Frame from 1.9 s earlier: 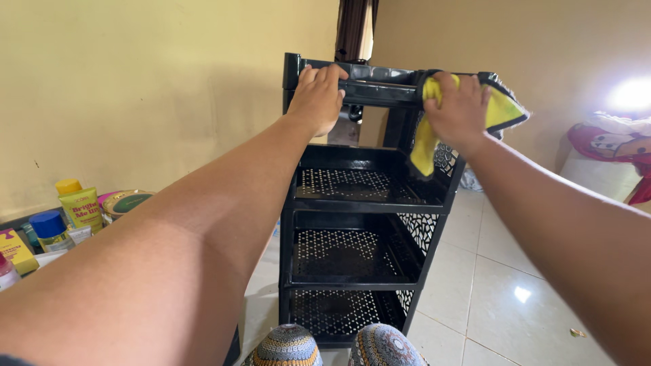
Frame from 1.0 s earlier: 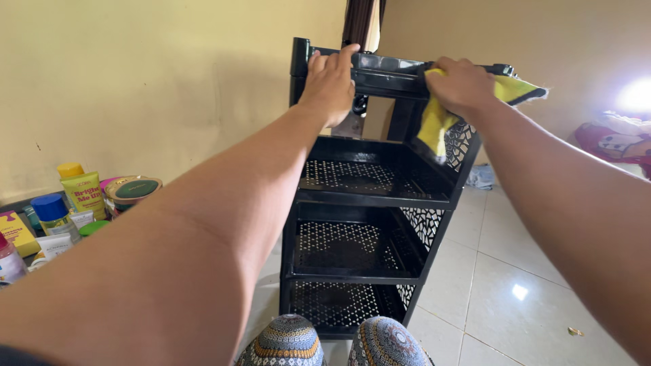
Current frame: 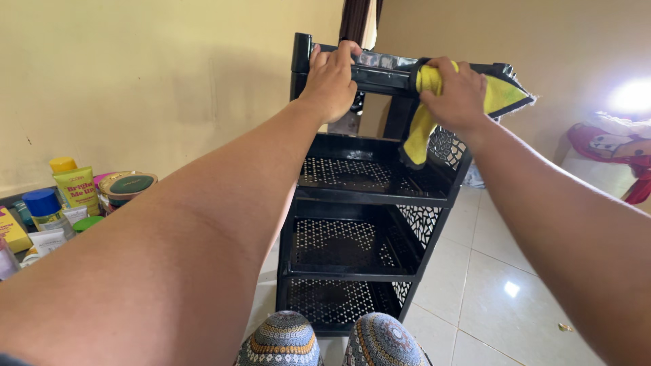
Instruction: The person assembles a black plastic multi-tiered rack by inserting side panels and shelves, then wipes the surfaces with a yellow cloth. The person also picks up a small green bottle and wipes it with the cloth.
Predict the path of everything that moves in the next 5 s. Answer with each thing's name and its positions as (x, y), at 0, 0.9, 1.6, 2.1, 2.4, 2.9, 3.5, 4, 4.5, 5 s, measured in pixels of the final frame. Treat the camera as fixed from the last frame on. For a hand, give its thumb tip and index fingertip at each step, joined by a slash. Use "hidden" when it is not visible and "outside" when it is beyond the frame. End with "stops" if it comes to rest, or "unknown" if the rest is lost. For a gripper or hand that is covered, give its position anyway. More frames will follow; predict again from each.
black plastic tiered rack: (366, 198) (371, 202) (368, 199) (367, 203) (366, 202) (343, 197) (352, 201) (361, 200) (358, 198) (351, 191)
yellow and grey cloth: (458, 100) (459, 105) (402, 90) (473, 109) (481, 111) (449, 109) (430, 110) (398, 106) (459, 87) (392, 89)
left hand: (348, 83)/(357, 52) (344, 86)/(352, 57) (348, 92)/(352, 53) (356, 99)/(352, 65) (350, 110)/(349, 59) (324, 81)/(292, 41) (364, 60)/(311, 69) (366, 35)/(344, 41) (419, 93)/(397, 71) (369, 82)/(362, 64)
right hand: (425, 95)/(432, 63) (422, 106)/(436, 65) (378, 101)/(375, 56) (464, 116)/(515, 73) (467, 124)/(518, 79) (424, 134)/(484, 78) (409, 138)/(456, 79) (400, 109)/(456, 71) (469, 82)/(490, 43) (383, 58)/(383, 27)

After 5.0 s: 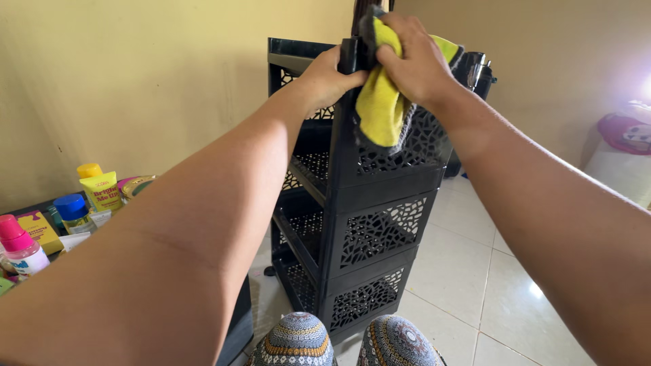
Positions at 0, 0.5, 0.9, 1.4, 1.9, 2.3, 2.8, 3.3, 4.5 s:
yellow and grey cloth: (395, 83) (460, 94) (408, 86) (422, 186) (430, 85) (404, 155) (404, 123) (426, 182) (404, 126)
left hand: (372, 78)/(365, 59) (382, 69)/(365, 64) (356, 31)/(351, 56) (357, 32)/(355, 70) (355, 35)/(354, 71) (363, 104)/(321, 68) (358, 116)/(332, 108) (348, 117)/(345, 120) (349, 114)/(336, 115)
right hand: (385, 53)/(384, 21) (447, 67)/(460, 37) (370, 67)/(383, 38) (426, 157)/(445, 156) (391, 67)/(421, 38) (386, 132)/(413, 118) (399, 87)/(421, 72) (442, 156)/(442, 169) (381, 106)/(408, 86)

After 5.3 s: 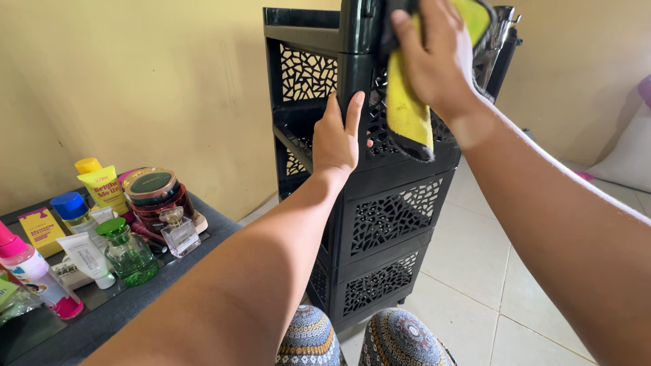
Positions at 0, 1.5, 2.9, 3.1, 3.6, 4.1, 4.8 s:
yellow and grey cloth: (427, 66) (501, 55) (432, 41) (437, 45) (420, 167) (441, 82) (426, 122)
left hand: (361, 92)/(351, 95) (359, 97)/(351, 99) (358, 93)/(335, 90) (357, 96)/(342, 96) (362, 97)/(350, 94) (364, 96)/(350, 90) (359, 99)/(353, 98)
right hand: (406, 24)/(422, 8) (467, 41)/outside (393, 50)/outside (404, 56)/outside (402, 158)/(430, 135) (411, 76)/(439, 37) (396, 114)/(427, 87)

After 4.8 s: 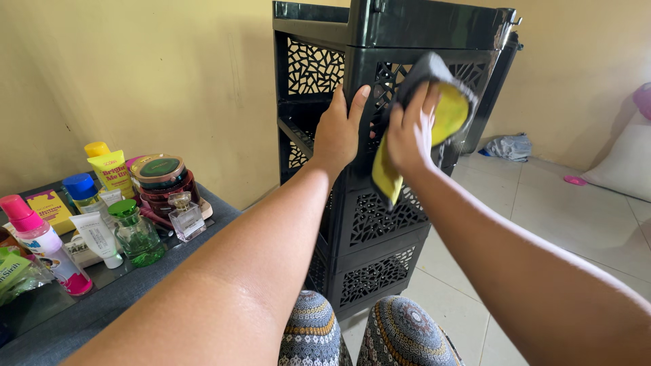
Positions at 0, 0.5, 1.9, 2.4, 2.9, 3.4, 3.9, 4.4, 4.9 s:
black plastic tiered rack: (368, 165) (375, 168) (408, 169) (380, 166) (368, 173) (379, 173) stops
yellow and grey cloth: (425, 117) (421, 138) (518, 168) (487, 167) (427, 168) (440, 179) (402, 184) (435, 159) (383, 138)
left hand: (364, 91)/(358, 91) (368, 82)/(356, 86) (335, 125)/(319, 109) (304, 122)/(291, 98) (306, 139)/(270, 113) (357, 157)/(343, 166) (350, 155)/(346, 147) (353, 157)/(350, 147) (351, 157)/(348, 139)
right hand: (397, 108)/(428, 84) (375, 133)/(417, 107) (512, 137)/(552, 110) (454, 173)/(483, 145) (368, 146)/(374, 143) (410, 154)/(413, 142) (361, 168)/(360, 149) (422, 138)/(439, 113) (366, 154)/(385, 134)

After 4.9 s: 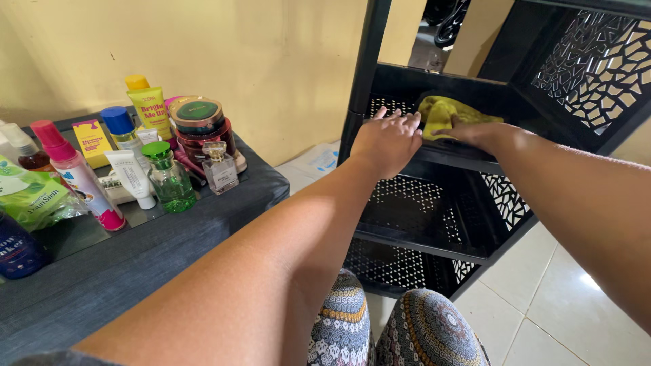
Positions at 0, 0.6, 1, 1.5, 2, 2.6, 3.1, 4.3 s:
black plastic tiered rack: (448, 158) (448, 160) (450, 160) (452, 159) (458, 164) (456, 162) (464, 167) (459, 160)
yellow and grey cloth: (451, 117) (462, 113) (429, 113) (393, 79) (400, 57) (368, 114) (369, 96) (368, 92)
left hand: (419, 134)/(417, 113) (418, 134)/(416, 112) (419, 134)/(427, 110) (390, 5)/outside (376, 25)/outside (371, 27)/(372, 1) (352, 14)/(390, 20) (319, 53)/(321, 35)
right hand: (427, 133)/(453, 113) (446, 138)/(462, 129) (424, 130)/(430, 116) (391, 42)/(368, 54) (389, 59)/(398, 52) (367, 90)/(400, 86) (366, 65)/(401, 52) (387, 4)/(408, 20)

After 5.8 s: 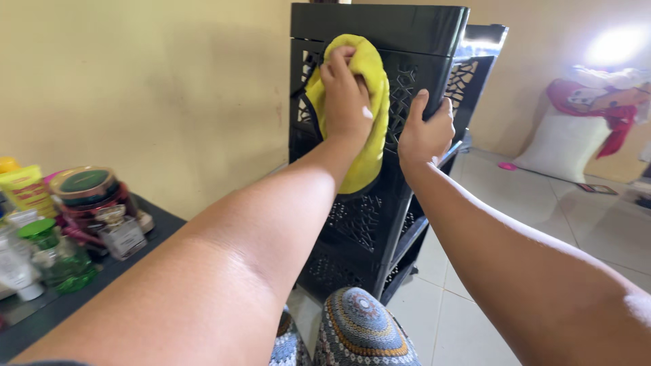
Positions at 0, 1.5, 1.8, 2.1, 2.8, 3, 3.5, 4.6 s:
black plastic tiered rack: (378, 163) (401, 170) (403, 170) (403, 165) (408, 169) (408, 169) (412, 169) (369, 167)
yellow and grey cloth: (351, 110) (355, 103) (409, 100) (363, 97) (401, 108) (399, 126) (447, 112) (440, 109)
left hand: (360, 71)/(352, 49) (391, 126)/(393, 79) (434, 144)/(462, 98) (400, 124)/(400, 74) (429, 110)/(429, 81) (411, 111)/(409, 113) (358, 55)/(347, 60) (319, 71)/(309, 70)
right hand: (424, 87)/(429, 102) (507, 92)/(491, 114) (498, 99)/(534, 90) (487, 34)/(503, 4) (394, 159)/(439, 99) (407, 152)/(418, 102) (442, 131)/(464, 91) (430, 95)/(475, 75)

